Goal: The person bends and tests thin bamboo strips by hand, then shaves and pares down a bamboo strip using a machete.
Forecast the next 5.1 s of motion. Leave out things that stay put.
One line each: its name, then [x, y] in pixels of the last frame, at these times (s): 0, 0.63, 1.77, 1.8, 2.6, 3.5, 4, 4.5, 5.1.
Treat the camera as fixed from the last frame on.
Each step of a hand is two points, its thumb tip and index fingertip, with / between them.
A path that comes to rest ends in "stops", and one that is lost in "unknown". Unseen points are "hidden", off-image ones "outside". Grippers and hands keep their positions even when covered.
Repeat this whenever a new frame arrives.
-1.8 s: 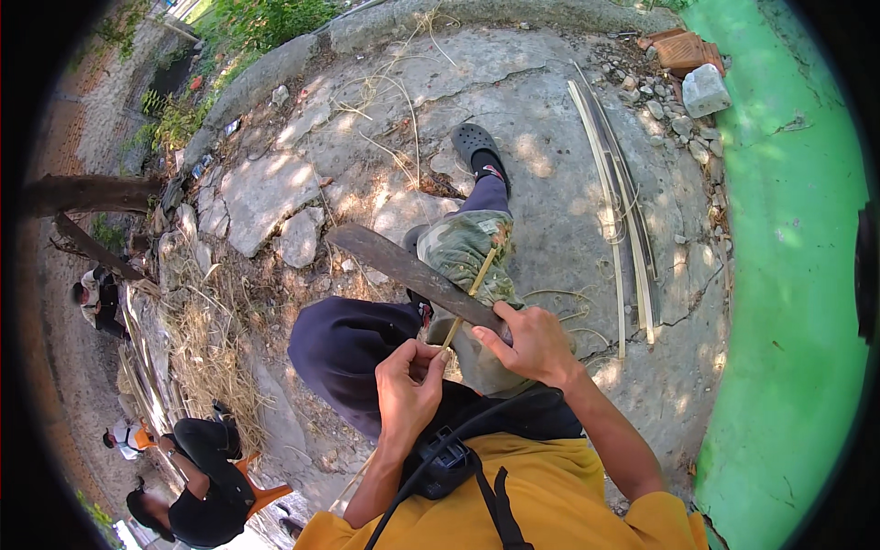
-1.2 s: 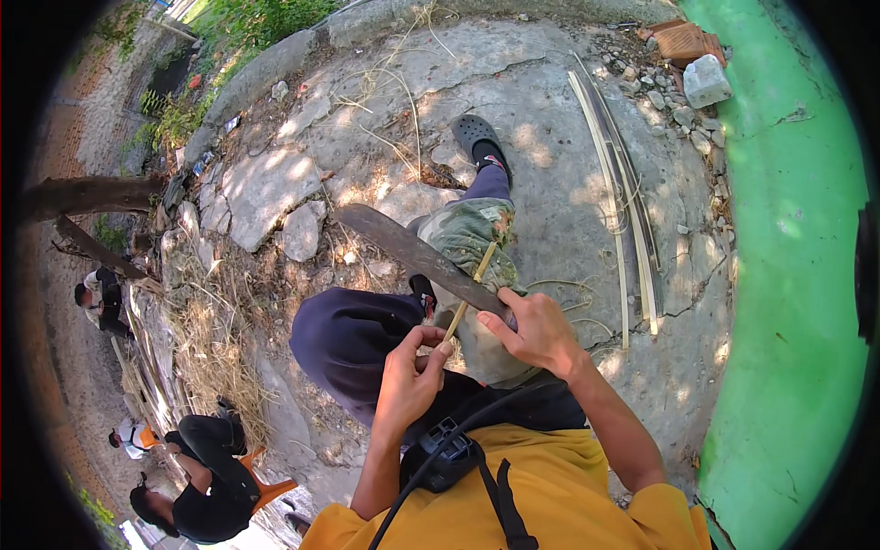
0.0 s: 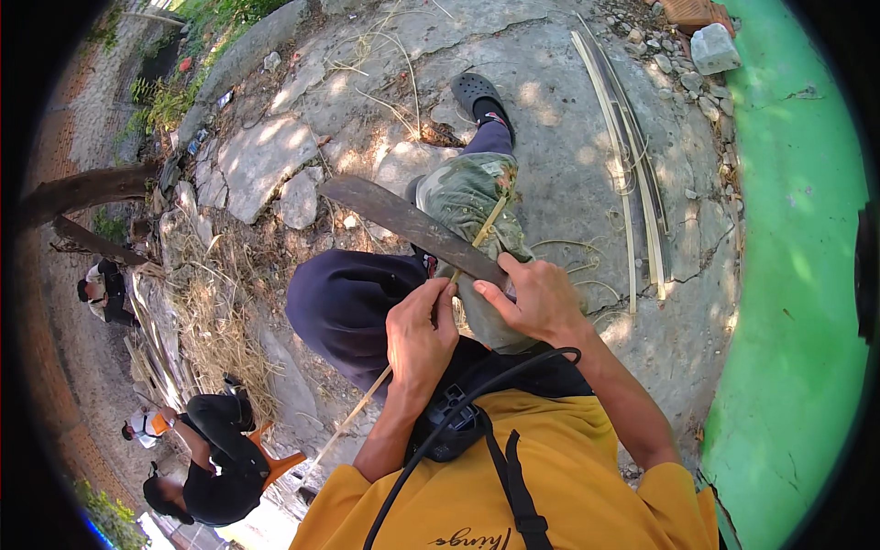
machete: [426, 231] [426, 233] [424, 171] [424, 174] [417, 203] [416, 205] [416, 212] [425, 196] [433, 186]
thin bamboo strip: [384, 375] [376, 384] [352, 351] [360, 345] [381, 337] [382, 342] [383, 348] [377, 353] [380, 360]
left hand: [447, 291]/[445, 287] [441, 293]/[440, 291] [431, 244]/[431, 250] [439, 239]/[441, 245] [449, 237]/[450, 240] [443, 251]/[443, 250] [444, 257]/[441, 256] [439, 261]/[439, 261] [443, 264]/[442, 266]
right hand: [479, 278]/[508, 272] [476, 280]/[507, 278] [484, 258]/[507, 252] [482, 253]/[505, 247] [471, 250]/[495, 263] [464, 253]/[493, 260] [458, 260]/[489, 265] [467, 250]/[493, 260] [474, 243]/[494, 250]

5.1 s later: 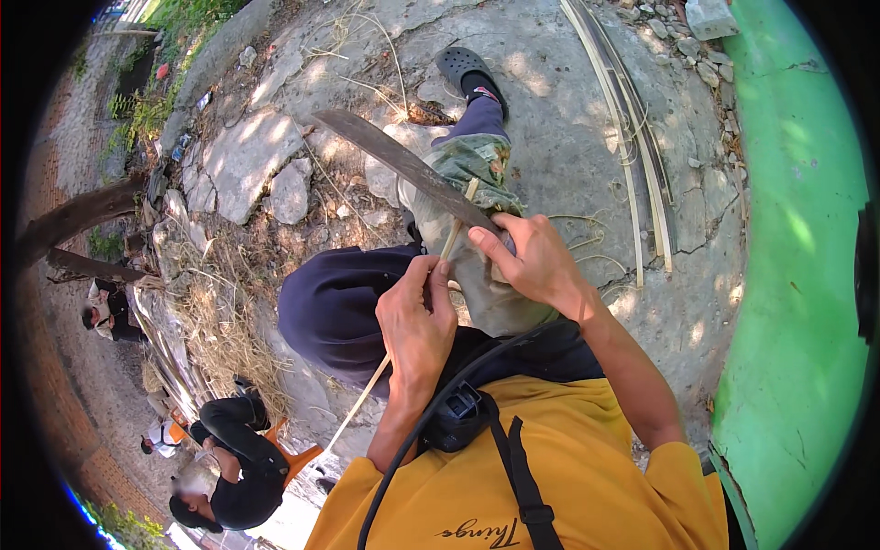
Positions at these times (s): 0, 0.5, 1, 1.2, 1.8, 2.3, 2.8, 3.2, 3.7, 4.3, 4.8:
machete: [421, 175] [410, 189] [430, 208] [430, 204] [461, 201] [447, 208] [442, 212] [448, 210] [447, 207] [447, 202] [450, 199]
thin bamboo strip: [382, 366] [381, 402] [446, 243] [448, 239] [400, 380] [400, 388] [413, 357] [486, 259] [417, 357] stops
left hand: [438, 258]/[438, 260] [443, 251]/[441, 252] [447, 242]/[445, 251] [448, 239]/[446, 249] [497, 250]/[488, 258] [481, 262]/[475, 269] [484, 257]/[474, 264] [479, 262]/[472, 267] [490, 251]/[483, 258] stops
right hand: [470, 234]/[492, 237] [469, 250]/[495, 248] [481, 263]/[517, 233] [482, 265]/[521, 240] [524, 270]/[545, 253] [514, 265]/[532, 252] [507, 267]/[526, 254] [508, 266]/[530, 255] stops

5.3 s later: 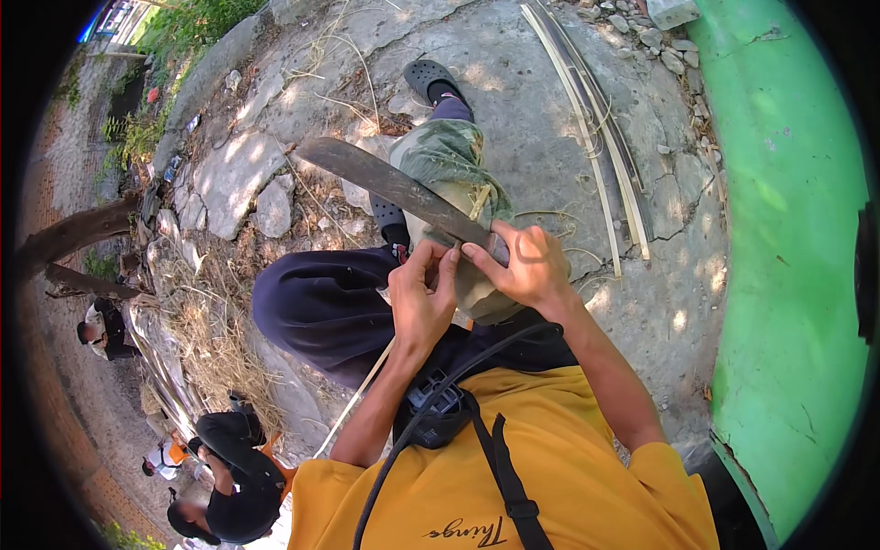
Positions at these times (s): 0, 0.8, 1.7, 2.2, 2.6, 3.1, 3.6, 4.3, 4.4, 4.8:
machete: [413, 197] [410, 198] [398, 160] [431, 144] [435, 130] [435, 138] [442, 133] [439, 132] [440, 133] [428, 142]
thin bamboo strip: [384, 357] [372, 379] [338, 390] [389, 314] [389, 301] [387, 306] [385, 324] [379, 328] [379, 331] [374, 334]
left hand: [452, 248]/[446, 259] [452, 251]/[447, 259] [445, 204]/[447, 213] [475, 198]/[474, 200] [476, 198]/[471, 208] [473, 198]/[468, 205] [469, 200]/[464, 207] [462, 219]/[453, 229] [457, 217]/[450, 226] [452, 229]/[444, 236]
right hand: [467, 249]/[500, 242] [467, 253]/[501, 248] [463, 222]/[496, 214] [489, 210]/[523, 211] [489, 206]/[524, 211] [487, 209]/[520, 213] [485, 204]/[515, 211] stops

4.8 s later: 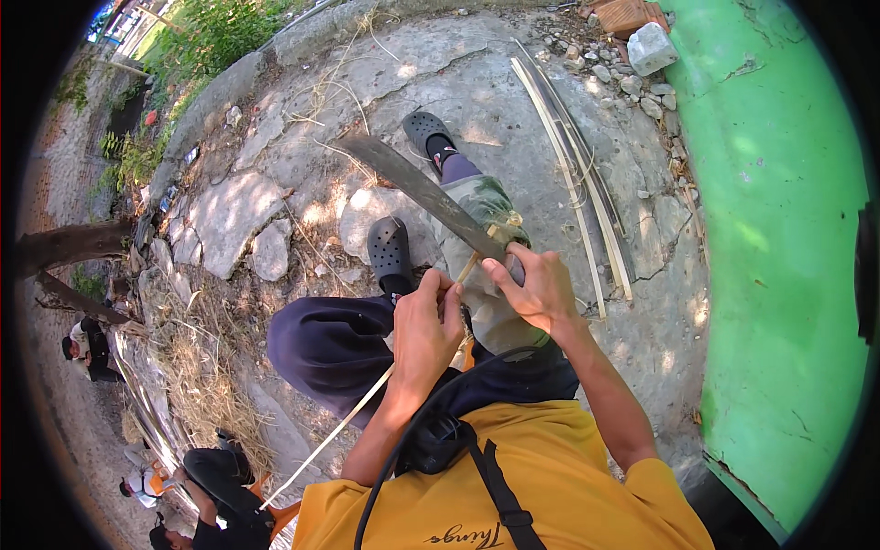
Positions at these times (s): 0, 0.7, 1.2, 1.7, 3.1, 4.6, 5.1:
machete: [441, 205] [578, 208] [550, 267] [541, 274] stops
thin bamboo strip: [385, 377] [302, 292] [349, 175] [374, 189] [323, 262] [332, 167] [453, 78]
left hand: [456, 281]/[449, 287] [408, 216]/[396, 222] [452, 205]/[450, 198] [456, 217]/[461, 210] [484, 217]/[471, 213] [503, 232]/[494, 221] [460, 158]/[426, 130]
right hand: [484, 258]/[509, 266] [576, 252]/[579, 272] [546, 299]/[560, 306] [562, 255]/[569, 242] [567, 197]/[572, 200] [545, 242]/[550, 243] [538, 240]/[520, 242]

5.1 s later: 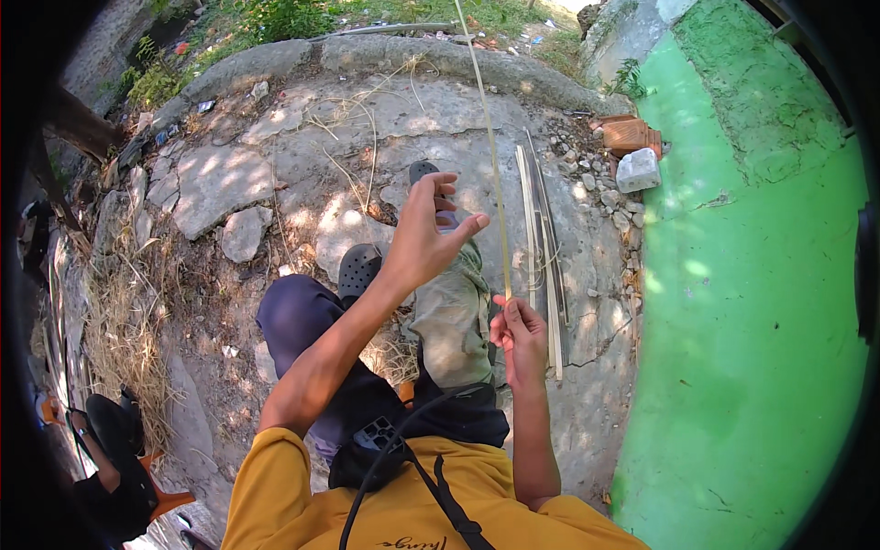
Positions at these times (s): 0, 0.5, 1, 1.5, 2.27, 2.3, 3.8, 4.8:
thin bamboo strip: [492, 148] [518, 150] [545, 188] [539, 164] [670, 250] [672, 258] [570, 180] [562, 109]
left hand: [480, 211]/[459, 180] [501, 260]/[501, 233] [507, 272]/[511, 249] [504, 277]/[503, 253] [499, 295]/[514, 280] [501, 300]/[516, 286] [402, 181]/[420, 182] [393, 142]/[384, 143]
right hand: [512, 297]/[495, 295] [487, 304]/[473, 308] [485, 309]/[464, 314] [480, 311]/[452, 313] [657, 253]/[647, 231] [660, 258]/[651, 236] [677, 328]/[669, 333] [643, 302]/[627, 305]

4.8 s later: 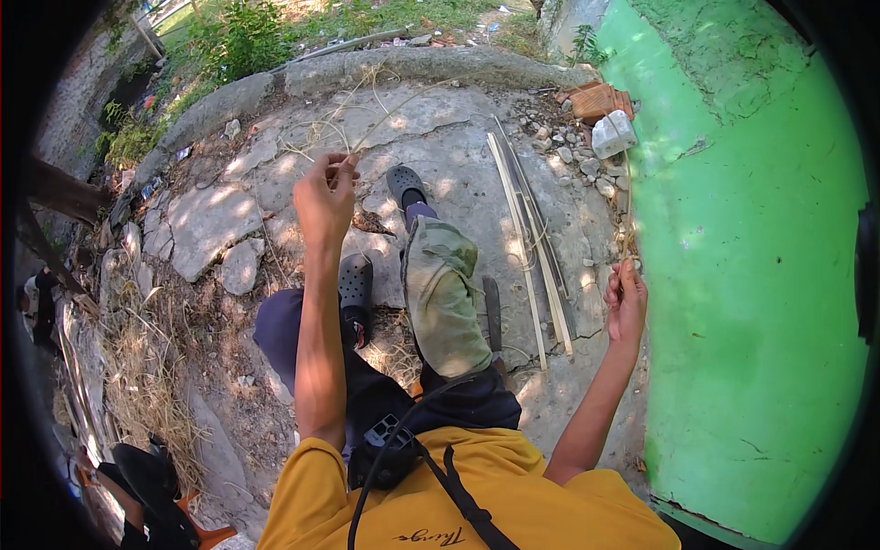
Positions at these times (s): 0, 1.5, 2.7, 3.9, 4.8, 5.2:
machete: [492, 319] [492, 319] [533, 299] [399, 267] [402, 260] [395, 275]
thin bamboo strip: [502, 85] [500, 226] [471, 200] [484, 219] [464, 247] [474, 229]
left hand: [350, 153]/[344, 155] [368, 291]/[364, 292] [418, 305]/[421, 283] [426, 301]/[431, 316] [392, 359]/[391, 376] [421, 308]/[422, 326]
right hand: [629, 257]/[614, 263] [516, 338]/[531, 329] [545, 350]/[536, 363] [445, 314]/[467, 313] [443, 305]/[465, 311] [438, 317]/[462, 316]

